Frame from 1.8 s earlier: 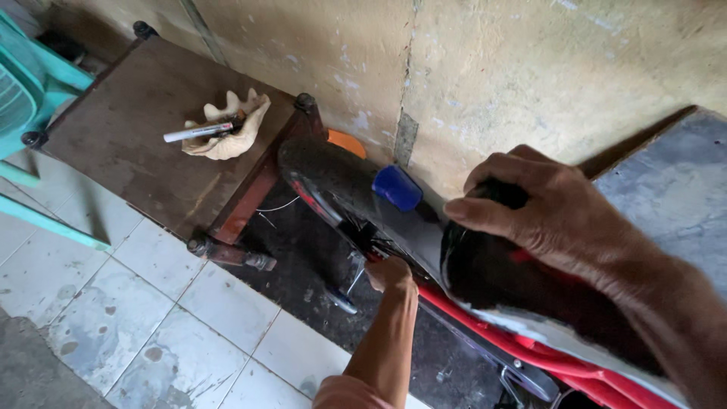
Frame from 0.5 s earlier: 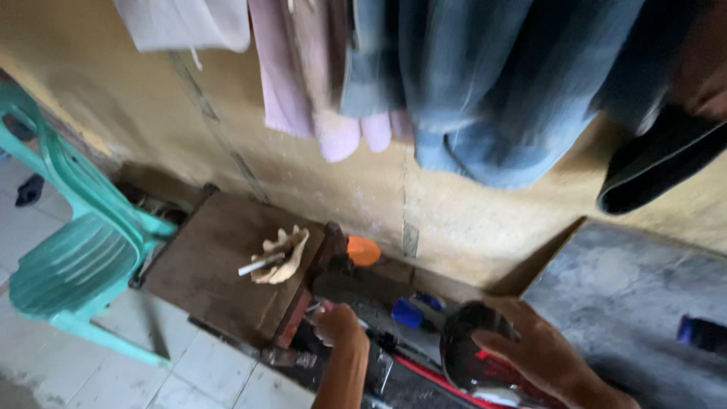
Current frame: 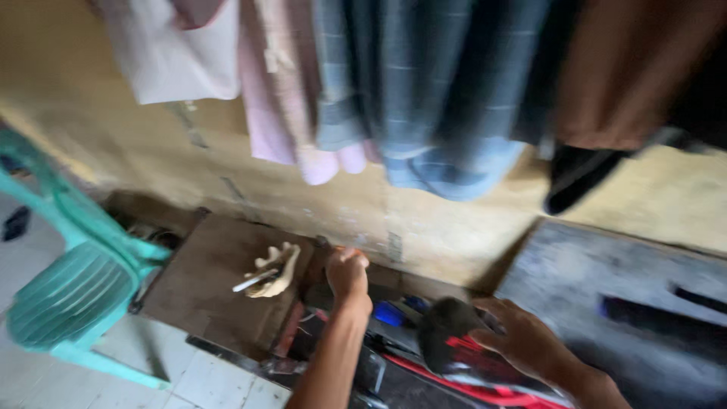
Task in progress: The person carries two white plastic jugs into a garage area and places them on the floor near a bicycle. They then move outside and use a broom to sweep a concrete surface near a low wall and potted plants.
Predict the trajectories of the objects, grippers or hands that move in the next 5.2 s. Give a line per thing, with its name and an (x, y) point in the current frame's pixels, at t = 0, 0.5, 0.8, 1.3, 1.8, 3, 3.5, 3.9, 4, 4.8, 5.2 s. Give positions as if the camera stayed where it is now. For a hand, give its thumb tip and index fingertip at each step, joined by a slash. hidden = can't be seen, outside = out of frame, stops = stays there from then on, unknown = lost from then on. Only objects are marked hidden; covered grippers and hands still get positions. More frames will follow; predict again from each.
left hand: (361, 260)/(357, 251) (621, 251)/(611, 219) outside outside unknown
right hand: (475, 335)/(477, 301) outside outside outside unknown

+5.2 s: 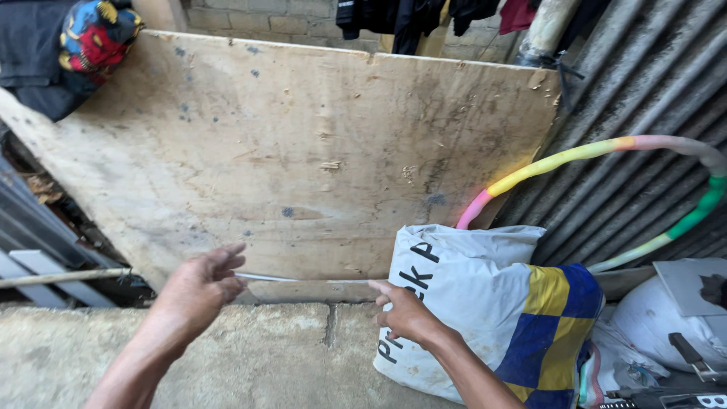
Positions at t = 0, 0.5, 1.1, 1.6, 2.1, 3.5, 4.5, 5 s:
left hand: (242, 278)/(240, 244) (357, 220)/(354, 194) (486, 156)/(482, 135) (509, 133)/(504, 117) (511, 140)/(502, 126) (603, 161)/(601, 146) outside unknown
right hand: (380, 320)/(373, 283) (448, 303)/(448, 285) (518, 203)/(524, 199) (531, 165)/(529, 172) (537, 162)/(539, 166) (604, 252)/(606, 251) outside outside

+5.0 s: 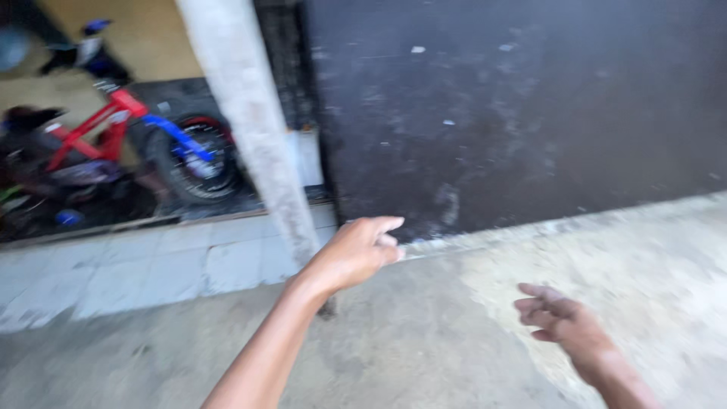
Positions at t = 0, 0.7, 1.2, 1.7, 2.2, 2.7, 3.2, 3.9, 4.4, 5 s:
left hand: (395, 254)/(394, 219) outside outside outside outside outside outside outside outside outside
right hand: (532, 314)/(516, 291) outside outside outside outside outside outside outside outside outside

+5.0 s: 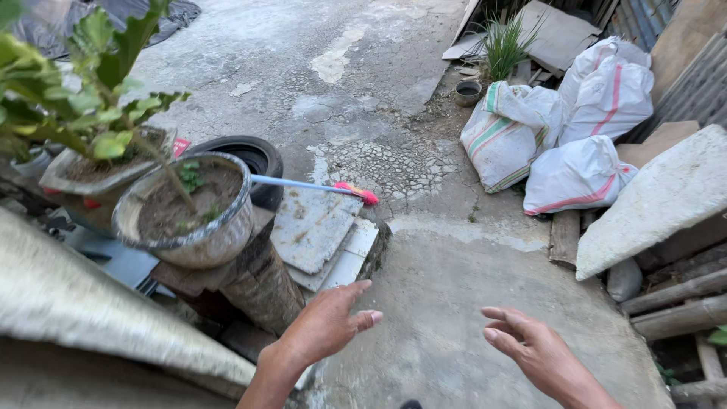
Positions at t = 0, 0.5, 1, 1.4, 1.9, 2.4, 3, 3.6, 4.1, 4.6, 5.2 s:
broom with blue handle and pink bristles: (309, 186) (309, 186) (309, 186) (309, 186) (291, 191) (326, 112) (369, 124) (386, 97) (455, 130) (435, 73) (383, 95)
left hand: (379, 319)/(364, 287) (350, 161)/(333, 155) (293, 157)/(290, 179) (255, 161)/(258, 182) (239, 187)/(242, 197) (306, 58)/(305, 70) (369, 51)/(364, 57) (393, 2)/(387, 15) (440, 31)/(436, 42) (433, 14)/(431, 16) (400, 6)/(397, 6)
right hand: (486, 332)/(486, 318) (442, 191)/(440, 188) (416, 155)/(413, 154) (380, 133)/(377, 134) (377, 129)/(375, 132) (361, 113)/(359, 112) (357, 106)/(358, 107) (382, 82)/(383, 84) (457, 131)/(456, 130) (413, 81)/(411, 79) (376, 86)/(371, 85)

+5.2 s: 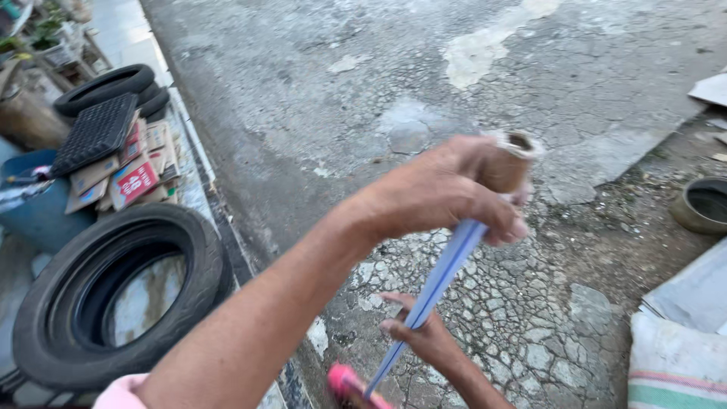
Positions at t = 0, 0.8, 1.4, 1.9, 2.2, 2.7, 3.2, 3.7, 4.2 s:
broom with blue handle and pink bristles: (426, 301) (399, 271) (279, 237) (229, 203) (205, 181) (235, 197) (276, 243) (286, 269) (297, 298)
left hand: (532, 217)/(525, 190) (481, 288)/(476, 263) (238, 167)/(226, 175) (193, 155)/(183, 164) (117, 123)/(112, 132) (182, 131)/(174, 117) (252, 187)/(240, 171) (270, 209)/(255, 194) (278, 243)/(262, 234)
right hand: (384, 322)/(382, 294) (354, 274)/(354, 270) (285, 259)/(299, 261) (229, 210)/(236, 215) (224, 205)/(232, 207) (245, 227)/(258, 228) (279, 267)/(291, 265) (292, 291)/(303, 292) (295, 315)/(308, 310)

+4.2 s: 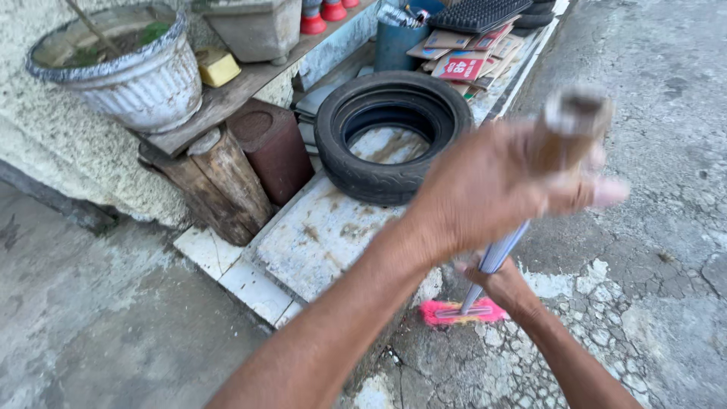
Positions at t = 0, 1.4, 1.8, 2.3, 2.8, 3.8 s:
broom with blue handle and pink bristles: (495, 256) (428, 336) (402, 355) outside outside outside
left hand: (630, 201)/(597, 178) (543, 328)/(516, 277) outside/(459, 344) outside (300, 333)/(298, 292) outside
right hand: (462, 261)/(473, 271) (414, 321)/(418, 317) (396, 327)/(404, 327) (374, 361)/(383, 368) (345, 391)/(353, 396) outside

